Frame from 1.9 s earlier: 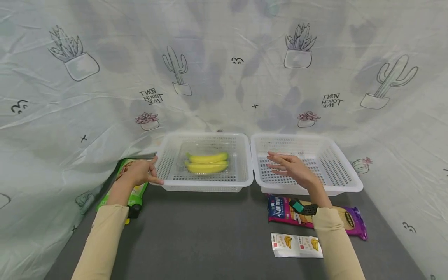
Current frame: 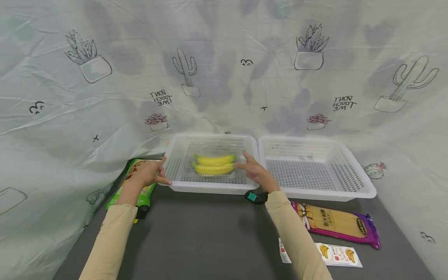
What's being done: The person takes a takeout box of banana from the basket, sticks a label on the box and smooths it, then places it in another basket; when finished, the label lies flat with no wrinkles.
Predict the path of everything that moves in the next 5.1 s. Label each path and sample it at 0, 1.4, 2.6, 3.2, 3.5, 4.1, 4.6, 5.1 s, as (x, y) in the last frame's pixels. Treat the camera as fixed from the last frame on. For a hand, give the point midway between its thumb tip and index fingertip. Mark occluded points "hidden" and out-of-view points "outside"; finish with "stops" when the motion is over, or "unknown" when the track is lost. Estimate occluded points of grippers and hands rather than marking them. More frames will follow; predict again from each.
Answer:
clear plastic box of bananas: (214, 162) (215, 161) (216, 160) (220, 159) (218, 157) (218, 156) (227, 153) (234, 161)
right hand: (237, 158) (222, 162) (225, 164) (228, 166) (228, 164) (231, 162) (242, 162) (252, 171)

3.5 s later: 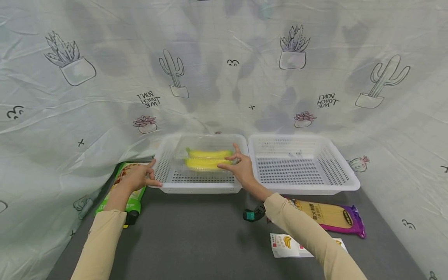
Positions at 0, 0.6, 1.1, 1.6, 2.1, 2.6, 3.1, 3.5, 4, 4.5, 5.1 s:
clear plastic box of bananas: (208, 157) (208, 155) (217, 152) (223, 160) (227, 169) (224, 191) (221, 205) (220, 218) (220, 221) (216, 220) (203, 219)
right hand: (219, 164) (221, 161) (232, 160) (241, 169) (249, 183) (251, 206) (250, 224) (248, 239) (246, 239) (240, 237) (225, 237)

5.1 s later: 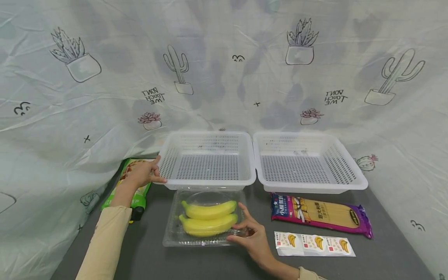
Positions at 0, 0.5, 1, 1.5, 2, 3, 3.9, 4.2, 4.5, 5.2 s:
left hand: (157, 183) (157, 183) (157, 183) (158, 183) (162, 180) (260, 226) (279, 242) stops
right hand: (229, 235) (223, 236) (231, 233) (230, 232) (249, 219) (304, 226) (294, 238) (294, 235) (293, 236) (286, 243)

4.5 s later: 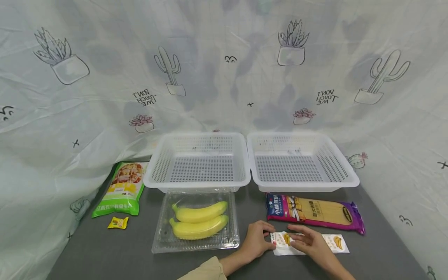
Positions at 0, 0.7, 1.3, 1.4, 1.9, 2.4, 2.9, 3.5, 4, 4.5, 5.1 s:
banana label sticker: (282, 240) (283, 237) (287, 234) (285, 234) (282, 235) (280, 232) (294, 226) (300, 228) (296, 229) (284, 227) (267, 216)
white strip of banana labels: (309, 243) (309, 243) (309, 240) (309, 240) (308, 241) (306, 241) (299, 243) stops
left hand: (276, 243) (275, 241) (279, 239) (280, 238) (283, 240) (279, 242) (274, 240) (236, 225) (175, 220) (170, 236) (170, 235)
right hand: (288, 236) (282, 243) (288, 239) (287, 239) (283, 238) (286, 235) (299, 227) (303, 229) (299, 234) (288, 229) (271, 218)

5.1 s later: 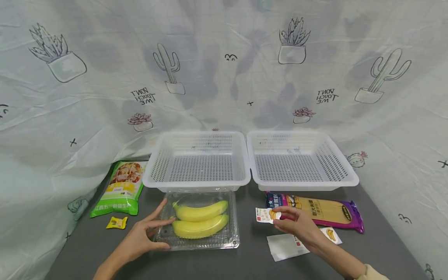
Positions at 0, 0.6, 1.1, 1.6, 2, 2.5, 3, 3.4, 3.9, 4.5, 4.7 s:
banana label sticker: (267, 215) (253, 209) (238, 207) (224, 205) (213, 208) (207, 211) (202, 209) stops
right hand: (272, 217) (257, 210) (242, 208) (228, 207) (218, 207) (205, 207) (199, 208) (198, 212) (197, 204) (196, 203) (194, 209)

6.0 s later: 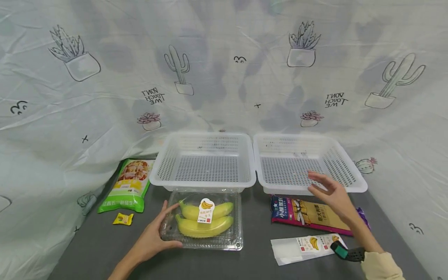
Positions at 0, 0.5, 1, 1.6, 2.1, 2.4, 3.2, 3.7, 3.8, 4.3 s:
clear plastic box of bananas: (204, 219) (203, 219) (202, 221) (209, 220) (220, 204) (228, 192) (249, 166) (268, 158) (272, 157) (289, 147)
banana label sticker: (206, 211) (205, 210) (204, 212) (212, 208) (221, 193) (228, 181) (251, 157) (272, 148) (276, 146) (293, 137)
left hand: (177, 225) (173, 231) (171, 235) (175, 233) (183, 216) (191, 202) (218, 174) (242, 163) (247, 161) (268, 151)
right hand: (309, 182) (352, 185) (351, 188) (351, 192) stops

